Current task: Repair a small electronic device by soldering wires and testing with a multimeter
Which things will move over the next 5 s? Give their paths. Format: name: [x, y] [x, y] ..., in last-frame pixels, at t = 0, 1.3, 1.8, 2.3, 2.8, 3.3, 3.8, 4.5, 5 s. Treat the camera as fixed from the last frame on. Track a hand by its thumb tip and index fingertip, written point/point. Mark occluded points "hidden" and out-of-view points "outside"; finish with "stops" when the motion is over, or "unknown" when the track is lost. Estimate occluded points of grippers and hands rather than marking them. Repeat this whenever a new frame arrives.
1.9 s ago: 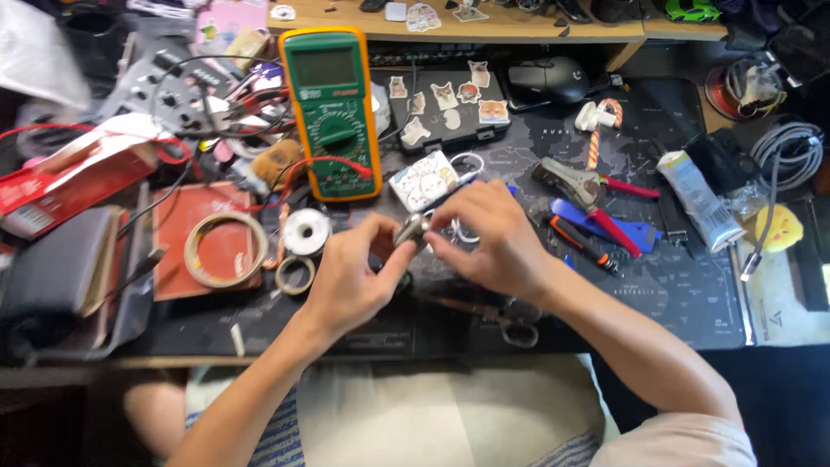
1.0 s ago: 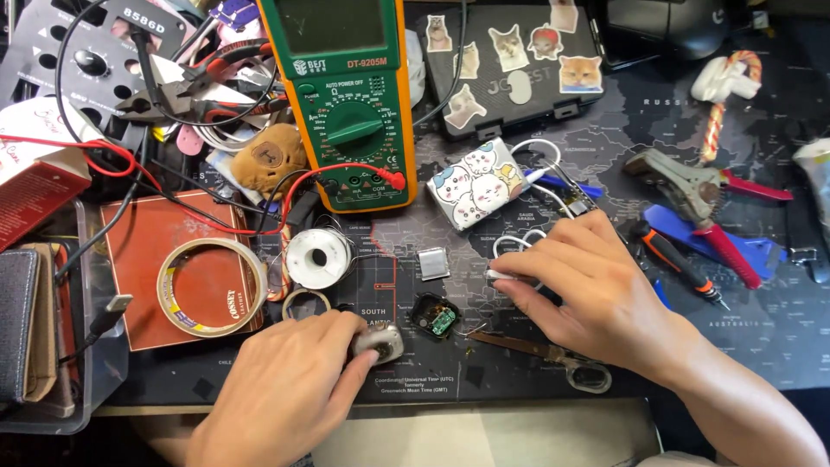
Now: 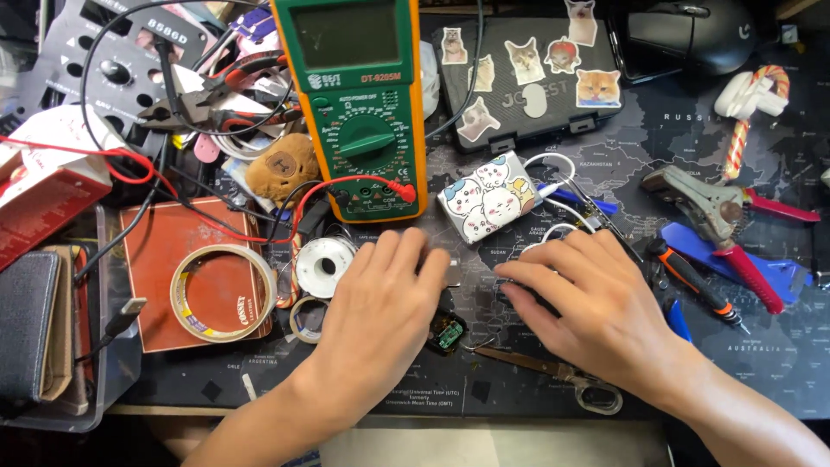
small silver pouch battery: [453, 274] [498, 331] [502, 338] [501, 340] [503, 342] [506, 347] [505, 343] stops
left hand: [413, 275]/[426, 279] [490, 341]/[480, 328] [496, 350]/[483, 337] [491, 352]/[478, 340] [493, 353]/[482, 340] [499, 351]/[491, 340] [498, 345]/[494, 335] stops
right hand: [502, 283]/[502, 269] [521, 321]/[515, 329] [523, 329]/[521, 334] [534, 317]/[526, 314] [522, 326]/[515, 323] [513, 329]/[516, 344] stops

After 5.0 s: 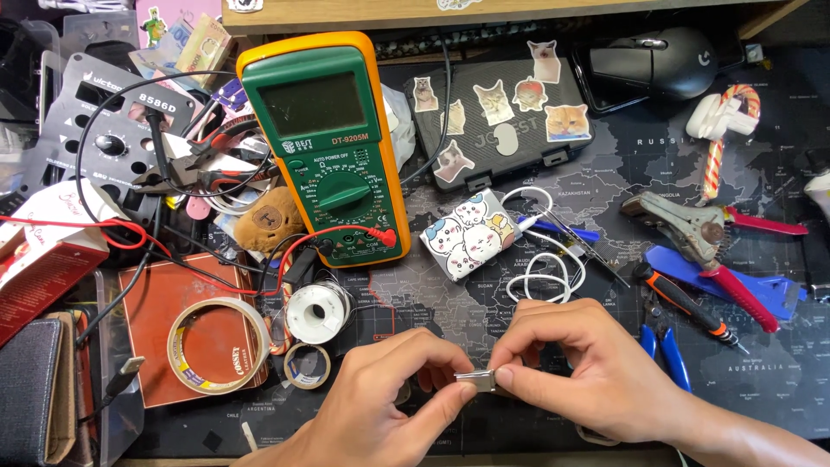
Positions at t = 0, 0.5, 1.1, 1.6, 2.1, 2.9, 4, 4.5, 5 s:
small silver pouch battery: [476, 380] [478, 382] [483, 391] [484, 388] [484, 387] [481, 380] [454, 374] [432, 362] [498, 388]
left hand: [473, 385]/[467, 373] [474, 383]/[468, 375] [473, 407]/[475, 397] [475, 412]/[482, 405] [471, 404]/[479, 401] [475, 401]/[483, 401] [429, 414]/[451, 365] [451, 388]/[463, 383] [481, 402]/[490, 410]
right hand: [490, 371]/[492, 378] [494, 369]/[498, 383] [519, 397]/[516, 393] [505, 396]/[507, 401] [503, 394]/[506, 396] [501, 385]/[505, 396] [681, 358]/[662, 343] outside unknown

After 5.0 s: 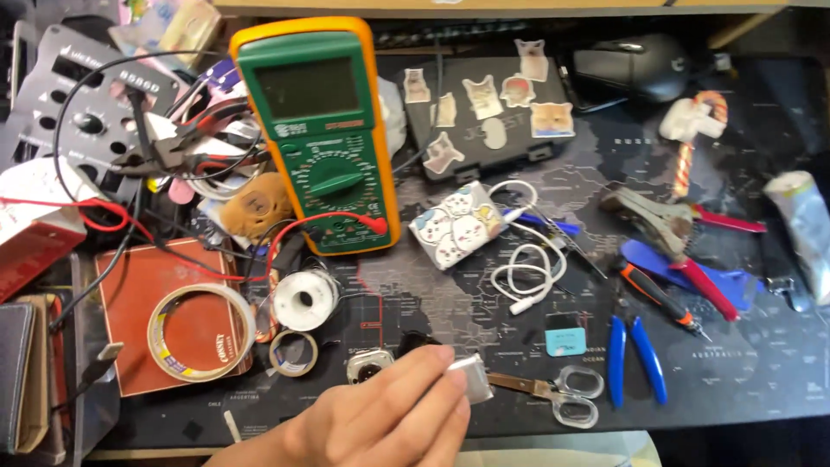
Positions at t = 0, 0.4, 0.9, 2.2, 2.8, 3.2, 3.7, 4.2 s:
small silver pouch battery: [471, 379] [465, 385] [460, 390] [458, 395] [456, 397] [457, 393] [450, 398] [449, 405]
soldering iron: hidden [593, 414] [590, 433] [588, 433] [589, 435] [589, 435] [619, 411] [611, 400]
left hand: [454, 393]/[462, 400] [454, 390]/[451, 399] [453, 399]/[442, 403] [449, 403]/[441, 406] [447, 405]/[440, 408] [449, 409]/[445, 408] [436, 407]/[434, 401] [448, 411]/[443, 398]

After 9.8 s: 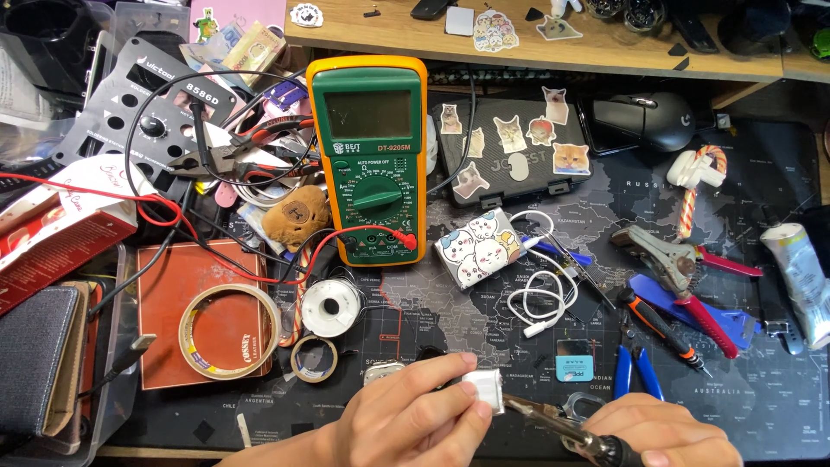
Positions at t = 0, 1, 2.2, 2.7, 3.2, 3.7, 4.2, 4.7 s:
small silver pouch battery: [484, 390] [484, 390] [510, 361] [475, 368] stops
soldering iron: [597, 446] [618, 421] hidden hidden hidden hidden hidden hidden
left hand: [486, 404]/[479, 412] [490, 405]/[462, 384] [490, 358]/[491, 355] [480, 343]/[460, 343] [394, 335]/[392, 343] [346, 168]/[344, 142] [241, 158]/[238, 119] [105, 181]/[99, 170]
right hand: outside/[648, 455] [649, 466]/[677, 436] unknown

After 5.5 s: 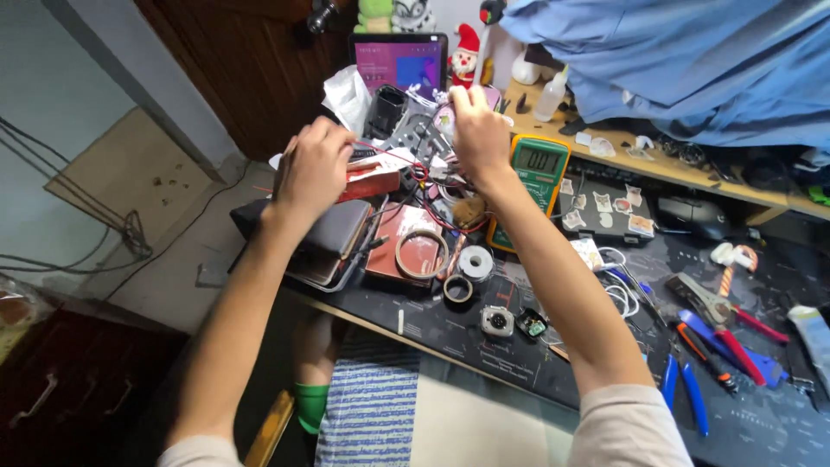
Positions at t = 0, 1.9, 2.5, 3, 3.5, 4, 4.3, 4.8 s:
red multimeter probe with lead: [355, 143] [411, 303] [541, 276] [555, 296] [544, 280] [551, 292] [537, 291] [546, 299]
black multimeter probe with lead: hidden hidden [641, 332] [673, 313] hidden hidden hidden hidden
left hand: [351, 150]/[356, 143] [431, 306]/[387, 355] [524, 264]/[527, 270] [523, 279]/[541, 306] [537, 288]/[551, 277] [550, 287]/[551, 302] [551, 293]/[553, 300] [557, 302]/[561, 300]
right hand: [461, 108]/[454, 101] outside [598, 307]/[585, 306] [681, 316]/[643, 265] [570, 333]/[585, 308] [563, 333]/[571, 320] [558, 333]/[562, 306] [564, 323]/[575, 317]

